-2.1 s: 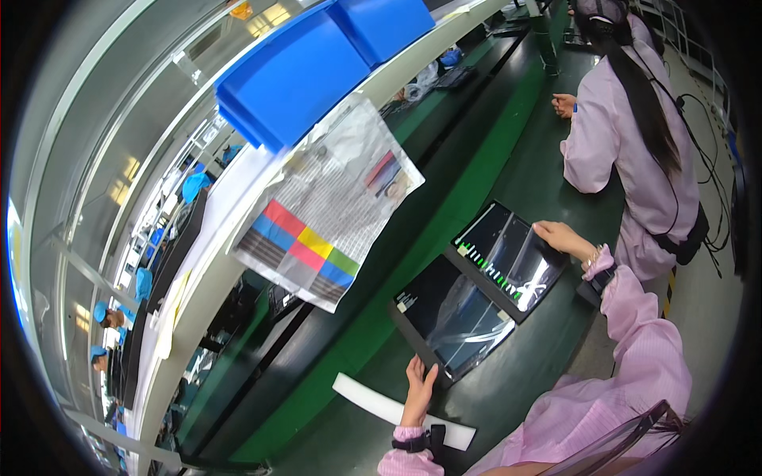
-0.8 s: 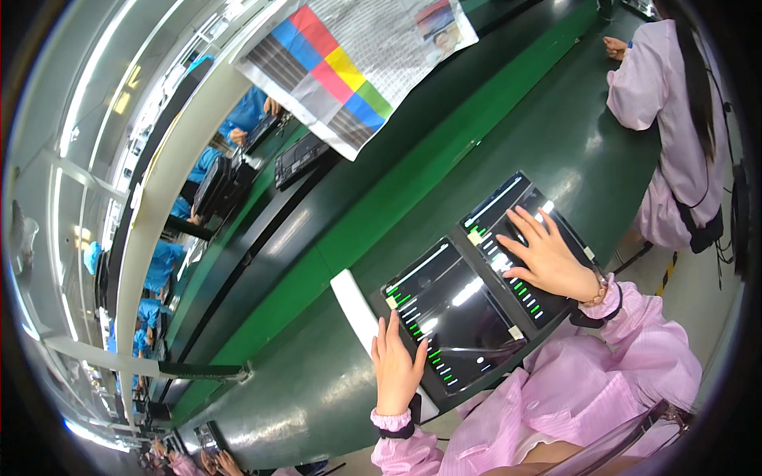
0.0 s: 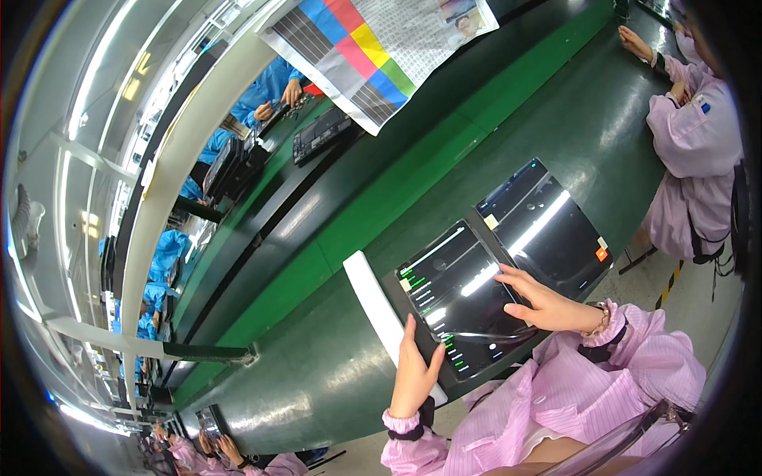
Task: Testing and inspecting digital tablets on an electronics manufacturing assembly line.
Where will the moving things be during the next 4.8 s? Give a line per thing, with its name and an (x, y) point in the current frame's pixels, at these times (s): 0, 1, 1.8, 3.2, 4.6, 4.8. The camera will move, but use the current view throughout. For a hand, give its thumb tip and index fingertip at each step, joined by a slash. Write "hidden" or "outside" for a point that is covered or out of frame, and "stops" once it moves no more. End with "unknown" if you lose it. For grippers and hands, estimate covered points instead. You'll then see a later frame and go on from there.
black tablet: (464, 300) (456, 305) (474, 290) (421, 123) (395, 109) (394, 105)
left hand: (441, 350)/(410, 323) (418, 349)/(426, 330) (417, 349)/(429, 325) (365, 209)/(359, 176) (402, 214)/(396, 201) (403, 212)/(397, 199)
right hand: (508, 314)/(499, 281) (499, 313)/(492, 278) (517, 207)/(503, 163) (505, 79)/(468, 92) (460, 59)/(433, 70) (460, 58)/(433, 69)

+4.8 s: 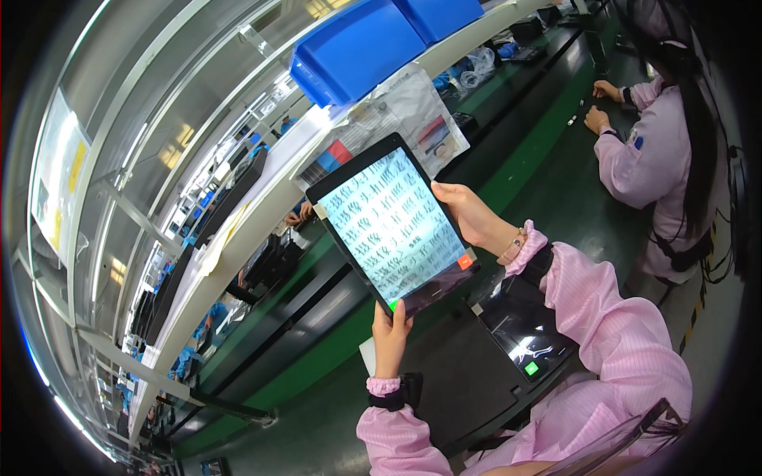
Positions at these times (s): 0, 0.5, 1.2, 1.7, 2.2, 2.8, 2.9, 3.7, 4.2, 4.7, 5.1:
black tablet: (392, 225) (430, 276) (442, 312) (435, 295) (427, 297) (431, 296) (431, 296) (432, 293) (428, 306) (438, 363) (434, 372)
left hand: (400, 305)/(398, 295) (398, 305)/(390, 286) (412, 347)/(403, 323) (459, 389)/(446, 371) (465, 391)/(443, 384) (462, 390)/(443, 387) (461, 389)/(443, 386) (454, 387)/(441, 385) (454, 394)/(431, 389) (411, 397)/(410, 389) (391, 390)/(403, 384)
right hand: (434, 186)/(416, 197) (474, 231)/(455, 244) (503, 277)/(492, 293) (505, 267)/(498, 289) (498, 268)/(477, 282) (500, 269)/(495, 291) (499, 268)/(496, 291) (503, 267)/(484, 281) (492, 281)/(468, 275) (474, 324)/(458, 329) (465, 338)/(452, 346)

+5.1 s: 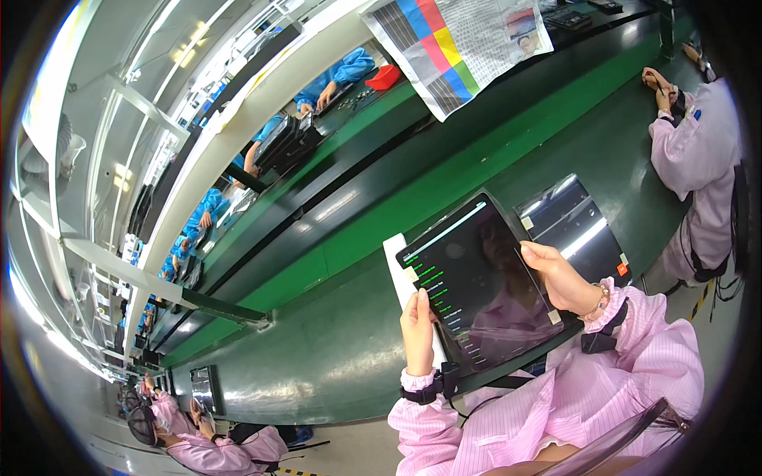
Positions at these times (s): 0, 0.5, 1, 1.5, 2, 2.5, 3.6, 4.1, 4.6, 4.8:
black tablet: (480, 283) (472, 280) (464, 287) stops
black tablet: (575, 232) (575, 232) (575, 232) (575, 232) (575, 232) (575, 232) (579, 244) (582, 242) (539, 236) (532, 234)
white foam strip: (402, 286) (419, 310) (409, 293) (516, 255) (502, 248) stops
left hand: (422, 298)/(433, 293) (434, 354)/(414, 332) (445, 342)/(428, 312) (539, 311)/(529, 282) (480, 364)/(463, 343) (479, 371)/(459, 361) (484, 362)/(447, 336) (483, 360)/(451, 343) (499, 315)/(511, 289) (495, 314)/(512, 288)
right hand: (524, 249)/(506, 256) (496, 242)/(486, 249) (564, 246)/(553, 232) (575, 312)/(568, 287) (566, 320)/(553, 295) (597, 293)/(596, 258) (615, 217)/(604, 227) (623, 215)/(611, 222) (604, 213)/(584, 209) (608, 213)/(586, 215)

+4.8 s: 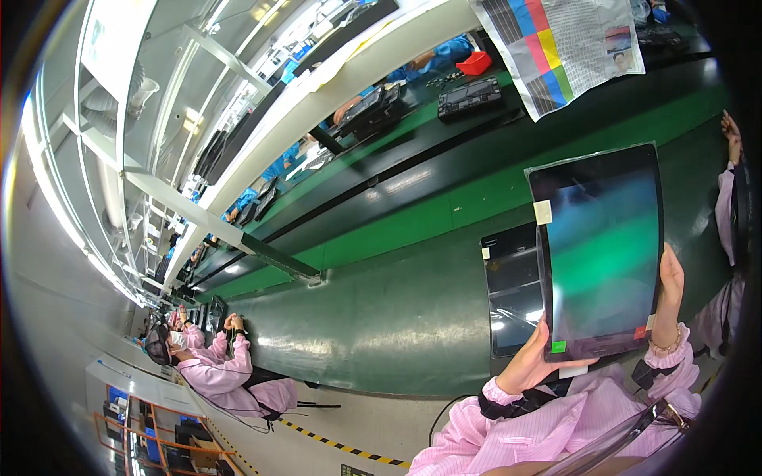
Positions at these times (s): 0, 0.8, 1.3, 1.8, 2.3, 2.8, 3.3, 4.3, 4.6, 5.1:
black tablet: (598, 253) (587, 264) (585, 261) (586, 184) (577, 107) (569, 103) (570, 100) (593, 199) (589, 186) (588, 187)
left hand: (543, 323)/(563, 301) (530, 326)/(557, 311) (528, 319)/(555, 308) (530, 263)/(558, 243) (549, 183)/(548, 153) (571, 191)/(548, 145) (570, 194)/(548, 147) (544, 239)/(536, 209) (567, 325)/(561, 290) (558, 324)/(557, 313)
right hand: (666, 253)/(647, 249) (656, 202)/(655, 168) (633, 229)/(623, 228) (667, 173)/(632, 160) (635, 87)/(606, 91) (618, 79)/(595, 84) (621, 79)/(598, 85) (663, 187)/(643, 197) (672, 184)/(654, 201) (677, 192)/(654, 198)

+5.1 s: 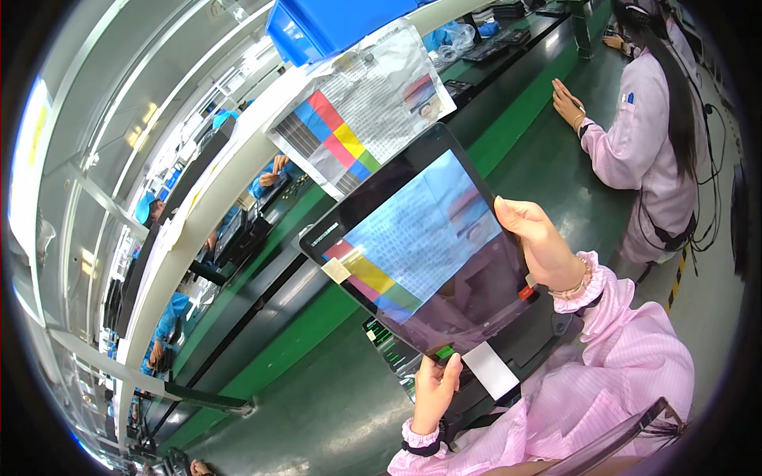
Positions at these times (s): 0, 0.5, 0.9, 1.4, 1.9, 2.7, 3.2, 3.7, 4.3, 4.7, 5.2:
black tablet: (419, 244) (421, 240) (418, 240) (429, 243) (460, 284) (505, 282) (502, 272) (496, 260) stops
white foam strip: (489, 369) (489, 369) (489, 369) (489, 369) (489, 369) (489, 369) (452, 301) (492, 269) (513, 210) (507, 206) (507, 207)
left hand: (458, 361)/(454, 353) (454, 358)/(452, 354) (452, 356)/(451, 356) (462, 356)/(448, 338) (413, 307)/(417, 293) (495, 329)/(457, 310) (526, 396)/(520, 356) (529, 380)/(525, 358) (526, 364)/(520, 340) (520, 363)/(513, 343) (507, 359)/(498, 338)
right hand: (501, 202)/(479, 222) (500, 199)/(477, 218) (499, 198)/(473, 216) (507, 202)/(483, 220) (521, 245)/(496, 248) (536, 230)/(521, 242) (515, 225)/(505, 229) (520, 330)/(499, 312) (553, 278)/(548, 252) stops

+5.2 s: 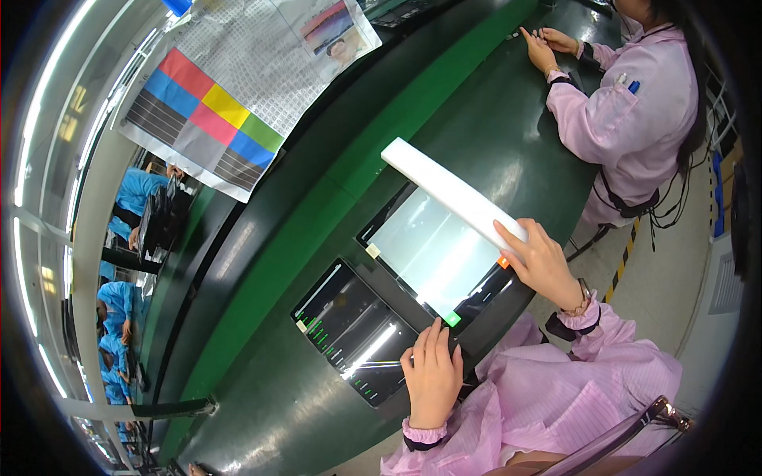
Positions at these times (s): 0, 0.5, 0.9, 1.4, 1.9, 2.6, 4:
black foam tray: (396, 297) (396, 297) (383, 304) (245, 362) (198, 336) (144, 392) (144, 392)
black tablet: (354, 332) (354, 332) (358, 332) (236, 359) (191, 344) (146, 394) (146, 394)
black tablet: (435, 253) (435, 253) (419, 265) (248, 327) (207, 305) (158, 360) (158, 360)
white foam strip: (457, 194) (459, 195) (442, 206) (265, 284) (255, 310) (299, 268) (301, 268)
left hand: (458, 352)/(446, 332) (459, 347)/(445, 328) (489, 359)/(483, 342) (327, 360)/(319, 366) (237, 342)/(236, 342) (284, 283)/(288, 277) (340, 267)/(351, 259)
right hand: (509, 257)/(501, 226) (511, 257)/(503, 228) (507, 254)/(499, 226) (328, 291)/(317, 268) (297, 313)/(293, 295) (334, 255)/(324, 267) (357, 242)/(345, 263)

